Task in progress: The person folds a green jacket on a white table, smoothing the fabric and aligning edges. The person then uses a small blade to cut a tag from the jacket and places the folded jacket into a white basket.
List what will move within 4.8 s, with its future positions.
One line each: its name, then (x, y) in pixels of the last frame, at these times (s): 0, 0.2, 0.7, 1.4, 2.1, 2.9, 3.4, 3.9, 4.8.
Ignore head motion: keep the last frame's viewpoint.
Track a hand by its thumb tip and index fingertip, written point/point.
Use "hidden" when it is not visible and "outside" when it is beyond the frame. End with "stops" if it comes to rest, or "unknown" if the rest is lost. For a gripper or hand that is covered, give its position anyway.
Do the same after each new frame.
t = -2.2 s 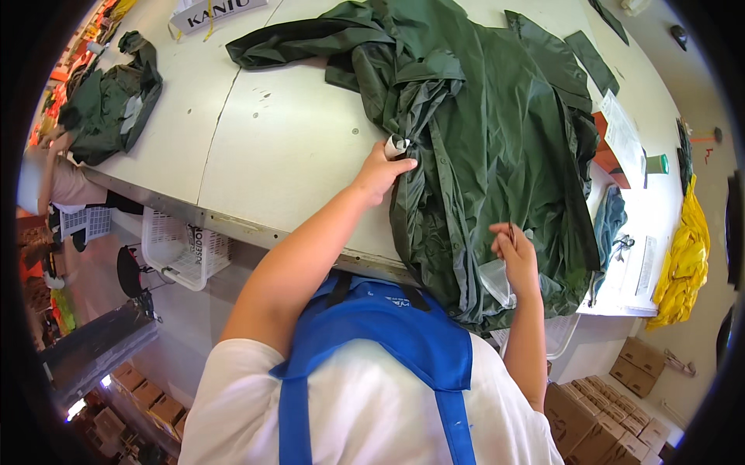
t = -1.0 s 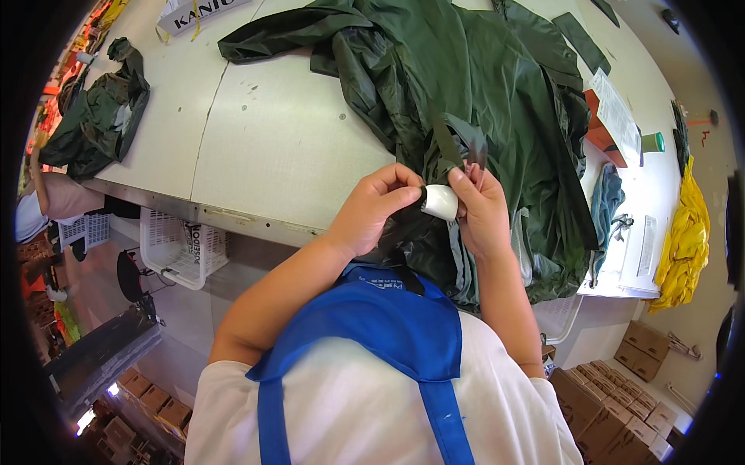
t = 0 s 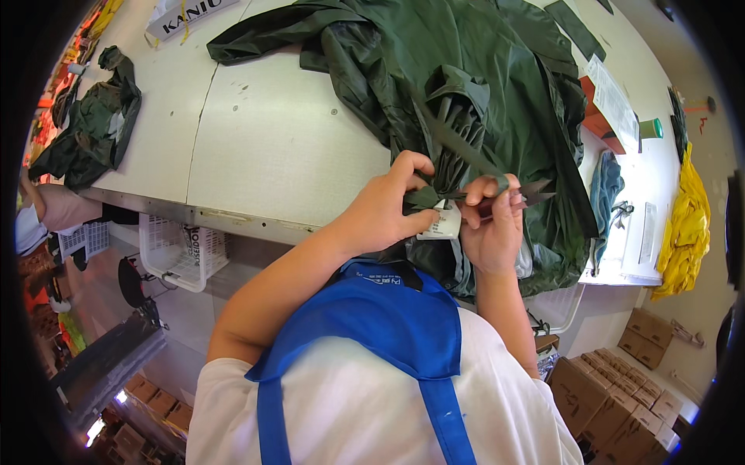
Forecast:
dark green jacket: (460, 122) (462, 124) (465, 126) (472, 127) (469, 137) (471, 128) (473, 123) (480, 119) (451, 143)
small thread snips: (526, 194) (530, 217) (498, 198) (518, 170) (661, 194) (456, 196) (519, 175) (477, 167) (657, 128)
green fabric tie strip with white tag: (442, 212) (441, 214) (407, 197) (433, 220) (435, 226) (424, 189) (419, 193) (432, 185) (583, 175)
left hand: (432, 222)/(428, 177) (429, 217)/(435, 184) (406, 194)/(421, 167) (423, 221)/(427, 190) (414, 229)/(416, 203) (395, 201)/(413, 179) (402, 174)/(395, 171) (351, 135)/(369, 145) (504, 190)/(523, 41)
right hand: (504, 193)/(489, 193) (503, 211)/(485, 211) (461, 202)/(465, 185) (481, 172)/(485, 179) (655, 176)/(646, 190) (437, 194)/(447, 178) (504, 176)/(497, 163) (454, 173)/(455, 171) (622, 133)/(615, 116)

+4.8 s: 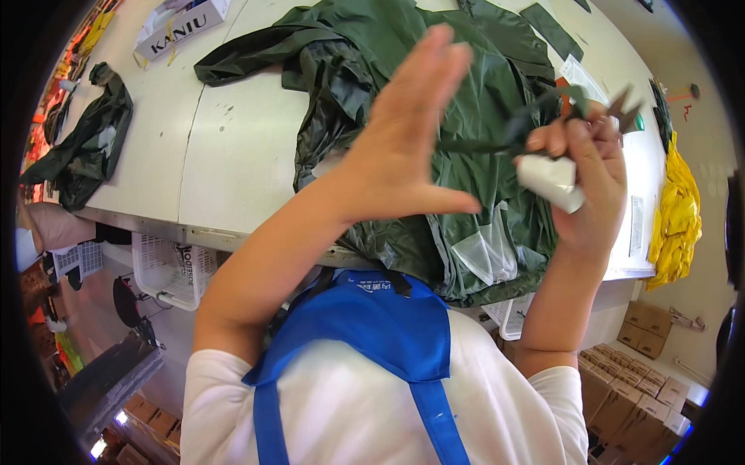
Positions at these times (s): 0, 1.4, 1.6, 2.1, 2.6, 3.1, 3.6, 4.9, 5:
small thread snips: (617, 116) (348, 210) (369, 186) (383, 241) (367, 272) (373, 264) (399, 254) (366, 210) (372, 183)
green fabric tie strip with white tag: (545, 172) (226, 184) (294, 203) (314, 291) (325, 285) (349, 280) (332, 278) hidden hidden
left hand: (470, 194)/(470, 52) (254, 185)/(263, 163) (342, 269)/(323, 212) (325, 308)/(332, 300) (328, 302)/(333, 301) (346, 287)/(345, 288) (354, 290)/(356, 294) (345, 313)/(350, 304) (343, 311)/(347, 297)
right hand: (581, 126)/(573, 111) (349, 215)/(342, 238) (363, 182)/(338, 193) (372, 258)/(365, 259) (364, 286)/(363, 273) (366, 270)/(364, 264) (399, 260)/(393, 251) (366, 216)/(361, 212) (365, 196)/(359, 192)

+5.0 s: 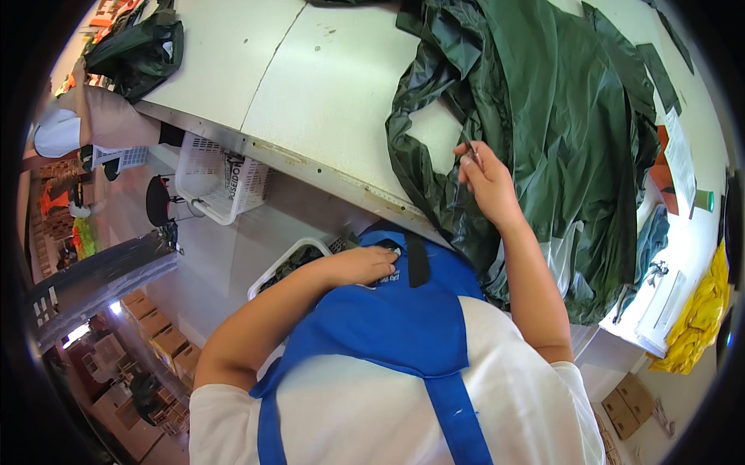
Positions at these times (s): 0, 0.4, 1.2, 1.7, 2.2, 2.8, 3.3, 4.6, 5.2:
dark green jacket: (536, 139) (539, 124) (545, 118) (566, 119) (567, 120) (561, 123) (555, 119) (552, 111) (549, 114)
small thread snips: (473, 152) (478, 169) (489, 212) (532, 175) (532, 166) (571, 167) hidden (503, 154) (521, 160)
left hand: (393, 273)/(400, 260) (416, 261)/(411, 259) (449, 122)/(455, 126) (493, 128)/(504, 133) (502, 157)/(501, 163) (490, 148)/(485, 149) (457, 122)/(465, 119) (422, 129)/(447, 115) (436, 147)/(447, 86)
right hand: (461, 163)/(456, 156) (455, 67)/(453, 57) (494, 216)/(487, 199) (511, 190)/(543, 174) (510, 179)/(545, 163) (562, 182)/(561, 170) (528, 204)/(521, 203) (506, 165)/(508, 121) (492, 173)/(500, 141)

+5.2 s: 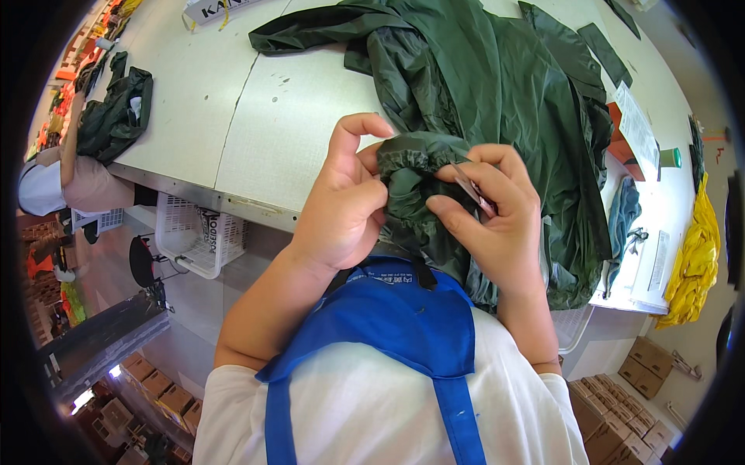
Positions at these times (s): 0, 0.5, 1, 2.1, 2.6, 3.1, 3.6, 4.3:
dark green jacket: (489, 139) (491, 134) (490, 143) (492, 145) (489, 138) (480, 135) (464, 116) (472, 111)
small thread snips: (469, 187) (516, 170) (439, 260) (454, 190) (480, 162) (489, 166) (481, 130) (453, 120)
left hand: (393, 192)/(394, 137) (404, 192)/(422, 160) (410, 181)/(409, 135) (421, 189)/(417, 131) (411, 196)/(408, 143) (402, 207)/(398, 184) (402, 225)/(426, 211) (317, 112)/(316, 87)
right hand: (445, 204)/(448, 175) (475, 189)/(475, 181) (442, 260)/(433, 243) (461, 209)/(469, 172) (479, 172)/(453, 171) (451, 174)/(464, 168) (462, 145)/(467, 141) (456, 130)/(457, 123)

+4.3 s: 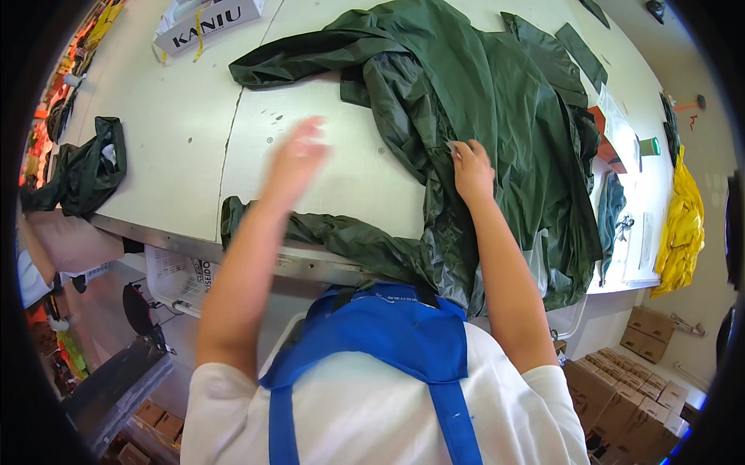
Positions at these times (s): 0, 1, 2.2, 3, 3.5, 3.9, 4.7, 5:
dark green jacket: (471, 139) (457, 149) (499, 148) (465, 180) (470, 170) (480, 177) (472, 175) (472, 177)
small thread snips: (454, 150) (490, 137) (587, 140) (458, 158) (580, 206) (576, 223) (578, 197) (578, 203)
left hand: (325, 156)/(318, 127) (414, 190)/(417, 184) (416, 172)/(420, 151) (420, 158)/(424, 151) (424, 170)/(427, 149) (417, 167)/(419, 150) (474, 215)/(472, 201) (481, 199)/(485, 185)
right hand: (457, 160)/(457, 152) (490, 144)/(485, 134) (577, 144)/(584, 144) (475, 166)/(454, 152) (557, 193)/(561, 192) (548, 208)/(556, 209) (558, 195)/(567, 196) (550, 208)/(557, 205)

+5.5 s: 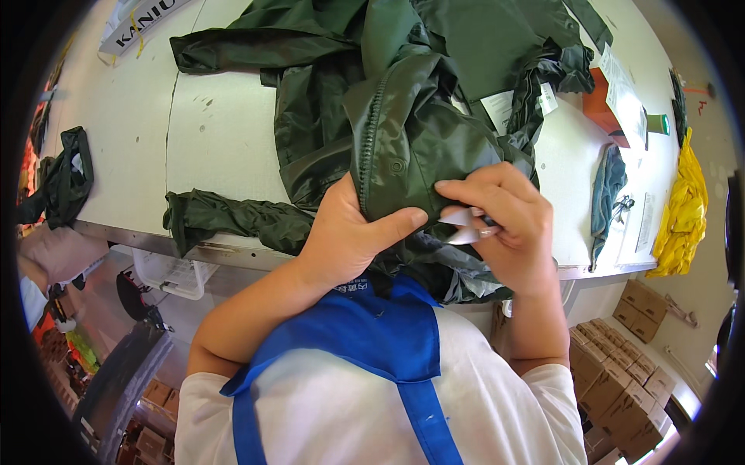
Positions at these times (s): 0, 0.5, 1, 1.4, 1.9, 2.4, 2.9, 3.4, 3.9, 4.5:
dark green jacket: (407, 145) (405, 146) (400, 146) (403, 147) (396, 141) (399, 140) (397, 136) (389, 111) (366, 101) (442, 81)
small thread snips: (468, 226) (450, 222) (492, 197) (454, 208) (463, 207) (455, 209) (507, 149) (469, 175) (439, 138) (697, 121)
left hand: (420, 214)/(419, 178) (416, 218)/(414, 189) (404, 205)/(403, 169) (410, 206)/(409, 172) (406, 206)/(406, 173) (407, 207)/(408, 175) (414, 232)/(414, 194) (412, 172)/(404, 147) (402, 158)/(397, 144) (241, 25)/(243, 21)
right hand: (474, 210)/(460, 182) (452, 228)/(451, 210) (483, 221)/(497, 184) (449, 224)/(467, 195) (451, 224)/(471, 194) (447, 226)/(465, 196) (470, 162)/(488, 134) (436, 161)/(449, 152) (422, 152)/(412, 122) (689, 118)/(683, 107)

